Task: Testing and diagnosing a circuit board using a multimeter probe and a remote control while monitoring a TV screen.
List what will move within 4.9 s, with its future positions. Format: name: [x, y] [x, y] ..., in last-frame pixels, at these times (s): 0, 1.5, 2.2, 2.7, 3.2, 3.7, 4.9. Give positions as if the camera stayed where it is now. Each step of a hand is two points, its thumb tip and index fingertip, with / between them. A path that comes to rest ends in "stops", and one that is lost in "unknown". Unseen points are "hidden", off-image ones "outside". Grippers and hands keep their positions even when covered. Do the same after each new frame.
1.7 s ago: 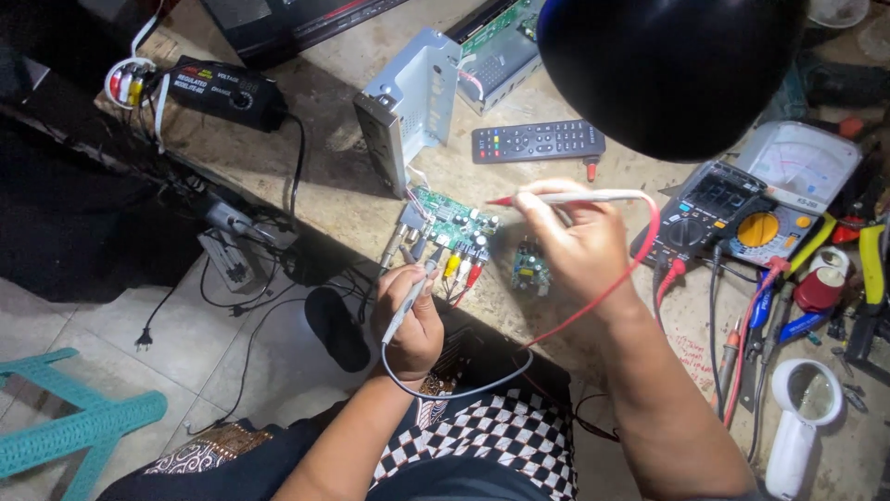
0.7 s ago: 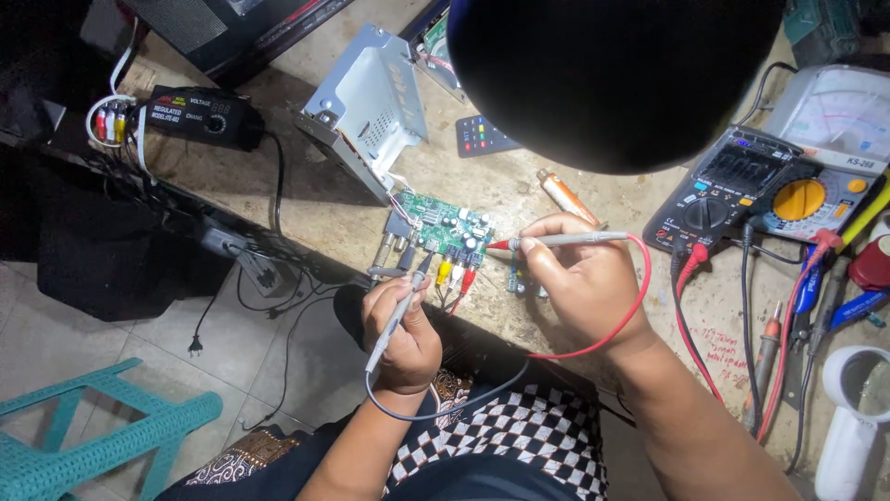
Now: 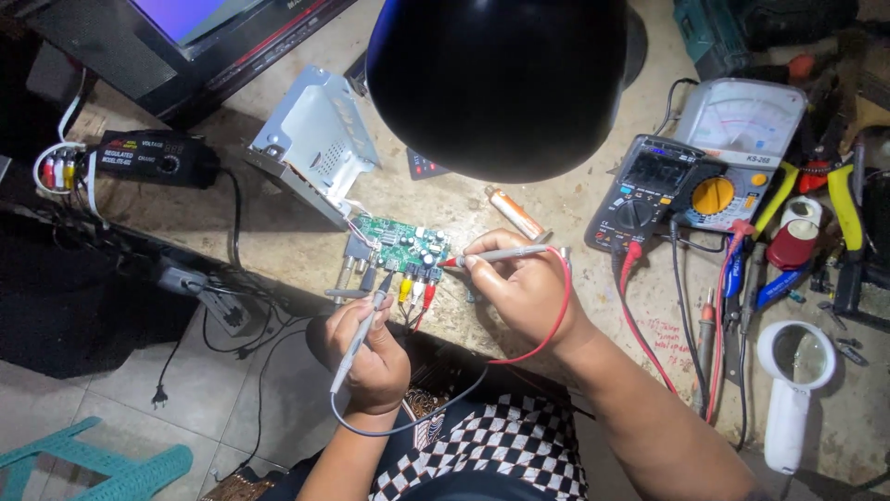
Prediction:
multimeter probe with red lead: [495, 255] [498, 166] [450, 183] [447, 183] [434, 191] [434, 189] [440, 183]
right hand: [467, 265]/[459, 257] [461, 167]/[459, 157] [417, 198]/[413, 198] [415, 201]/[410, 200] [416, 201]/[416, 207] [415, 201]/[415, 215] [414, 201]/[406, 201]

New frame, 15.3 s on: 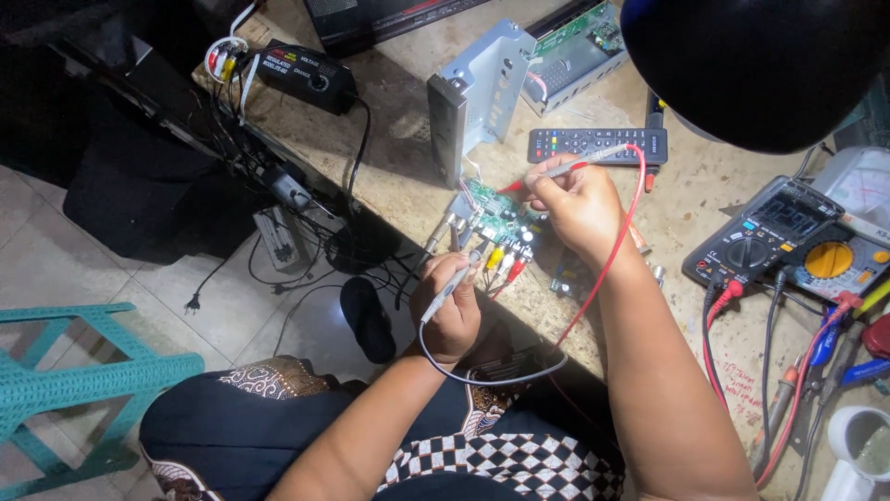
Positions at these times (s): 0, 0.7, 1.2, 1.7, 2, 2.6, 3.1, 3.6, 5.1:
multimeter probe with red lead: [563, 167] [576, 174] [564, 181] [567, 181] [557, 186] [557, 190] [599, 199] [599, 271] [641, 179]
multimeter probe with black lead: [448, 288] [446, 287] [446, 288] [446, 289] [446, 289] [448, 290] [448, 318] [520, 286] [578, 141]
black plug-in power adapter: [288, 189] [288, 189] [288, 189] [288, 189] [288, 189] [288, 189] [288, 189] [288, 189] [279, 209]
left hand: [470, 272]/[470, 260] [469, 270]/[468, 260] [470, 269]/[468, 260] [472, 269]/[469, 260] [475, 274]/[471, 263] [476, 269]/[471, 261] [473, 295]/[468, 285] [520, 291]/[521, 279] [298, 216]/[271, 189]
right hand: [529, 181]/[523, 178] [541, 208]/[535, 205] [529, 213]/[528, 210] [524, 213]/[523, 206] [525, 209]/[524, 202] [528, 209]/[526, 203] [557, 203]/[536, 192] [555, 313]/[543, 289] [597, 167]/[612, 152]

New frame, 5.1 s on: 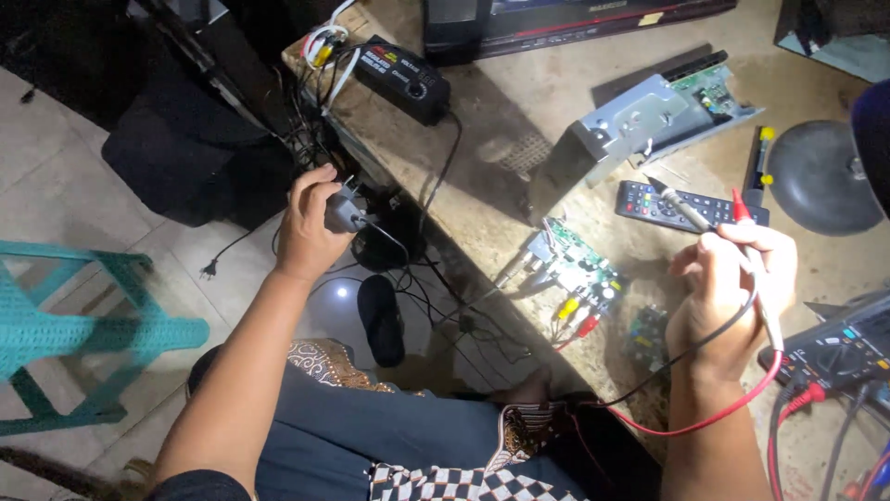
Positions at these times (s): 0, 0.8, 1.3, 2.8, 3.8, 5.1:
multimeter probe with red lead: [758, 271] [741, 261] [745, 265] [730, 255] [724, 250] [773, 479]
multimeter probe with black lead: [691, 214] [686, 223] [682, 218] [672, 219] [668, 219] [741, 488]
black plug-in power adapter: [343, 210] [317, 229] [337, 214] [338, 201] [360, 187] [350, 183]
left hand: [357, 219]/[340, 188] [346, 233]/[306, 224] [358, 227]/[320, 200] [352, 206]/[326, 178] [359, 209]/[343, 167] [442, 393]/[430, 380]
right hand: [709, 246]/[729, 235] [698, 250]/[711, 240] [701, 248]/[718, 235] [695, 258]/[680, 267] [670, 269]/[660, 276] [730, 454]/[735, 444]

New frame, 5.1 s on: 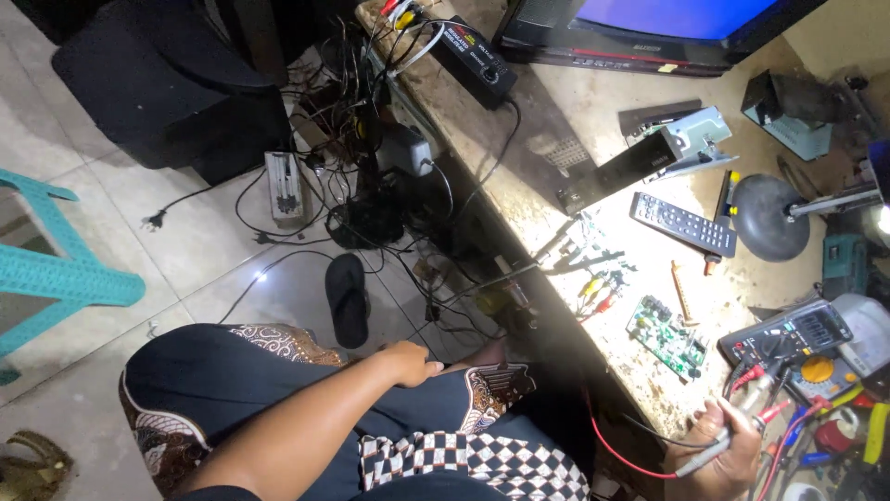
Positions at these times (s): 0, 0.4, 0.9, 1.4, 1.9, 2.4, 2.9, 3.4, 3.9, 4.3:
multimeter probe with red lead: [751, 426] [735, 416] [725, 411] [723, 414] [721, 411] stops
multimeter probe with black lead: [726, 434] [707, 426] [700, 419] [697, 420] [696, 417] stops
left hand: [444, 364]/[424, 354] [456, 362]/[429, 355] [456, 367]/[449, 361] [452, 373]/[460, 368] [446, 377]/[459, 368] [447, 374]/[460, 367] [452, 369]/[455, 363] [458, 362]/[432, 360] stops
right hand: [720, 409]/[722, 402] [707, 398]/[712, 394] [698, 395]/[705, 390] [697, 393]/[705, 389] [695, 393]/[704, 388] [697, 392]/[704, 385] [696, 401]/[697, 389] stops

